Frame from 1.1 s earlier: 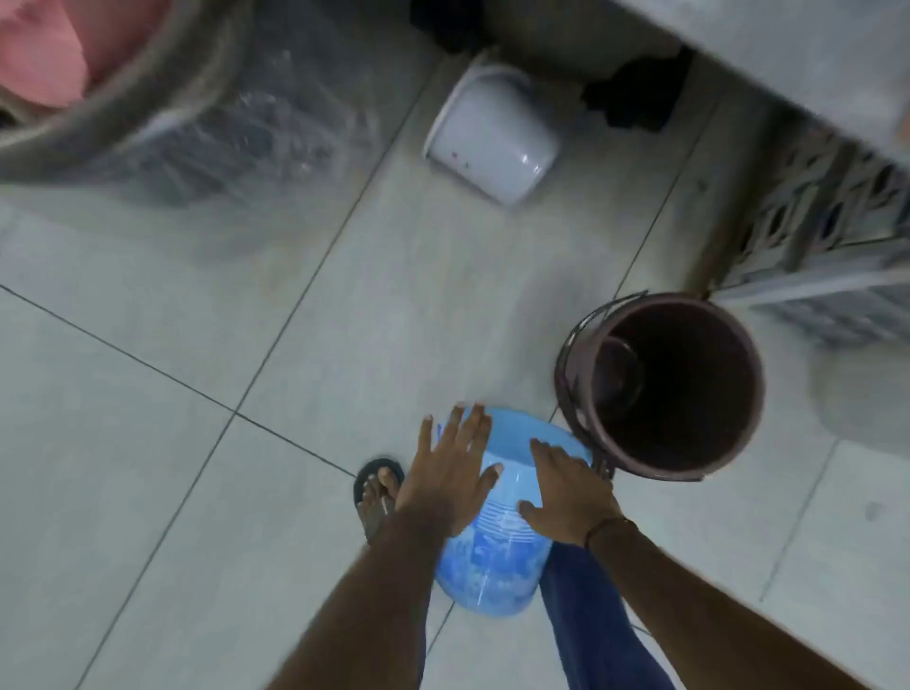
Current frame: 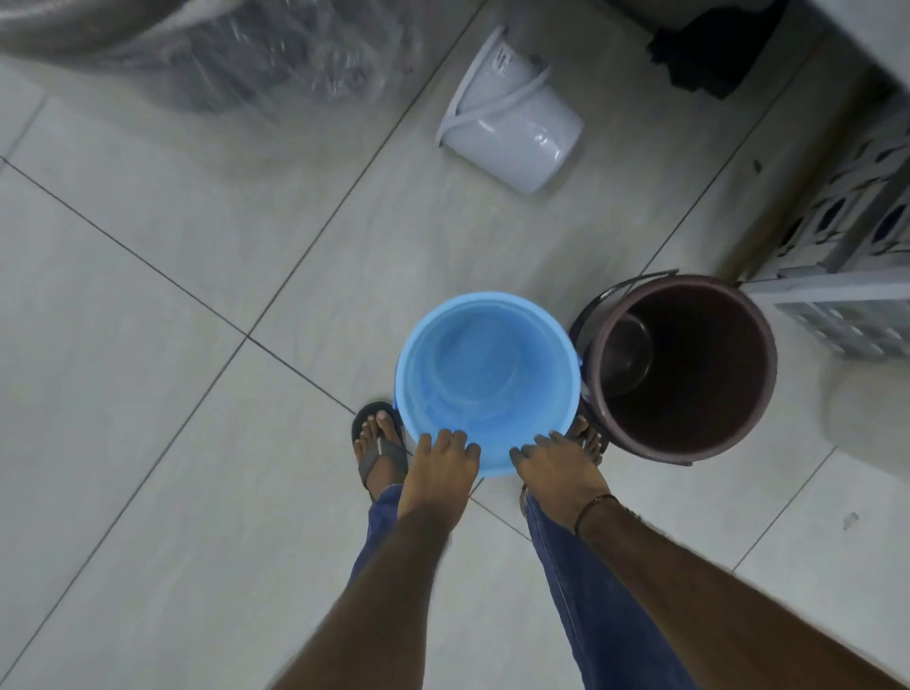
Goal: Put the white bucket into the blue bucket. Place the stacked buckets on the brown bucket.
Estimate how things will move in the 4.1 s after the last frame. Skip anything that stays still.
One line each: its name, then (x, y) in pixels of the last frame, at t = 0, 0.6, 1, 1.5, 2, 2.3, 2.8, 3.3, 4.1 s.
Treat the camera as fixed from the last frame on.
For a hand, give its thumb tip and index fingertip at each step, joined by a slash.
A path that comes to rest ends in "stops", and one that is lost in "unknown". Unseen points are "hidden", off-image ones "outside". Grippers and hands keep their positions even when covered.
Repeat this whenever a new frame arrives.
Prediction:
white plastic bucket: (512, 121) (512, 121) (513, 79) (516, 124) (516, 171) (532, 145) (506, 388) (480, 414) (481, 441)
blue plastic bucket: (488, 383) (488, 379) (488, 379) (488, 379) (488, 379) (488, 379) (488, 379) (488, 379) (475, 411)
left hand: (453, 469)/(461, 450) (467, 203)/(452, 194) (468, 99)/(468, 95) (461, 192)/(481, 175) (455, 228)/(472, 222) (448, 241)/(470, 229) (439, 520)/(461, 491) (424, 479)/(433, 457) (399, 476)/(343, 450)
right hand: (544, 467)/(524, 442) (534, 177)/(515, 133) (496, 66)/(484, 46) (552, 191)/(536, 183) (561, 262)/(548, 249) (584, 230)/(569, 236) (584, 499)/(577, 503) (500, 476)/(504, 467) (573, 472)/(607, 446)

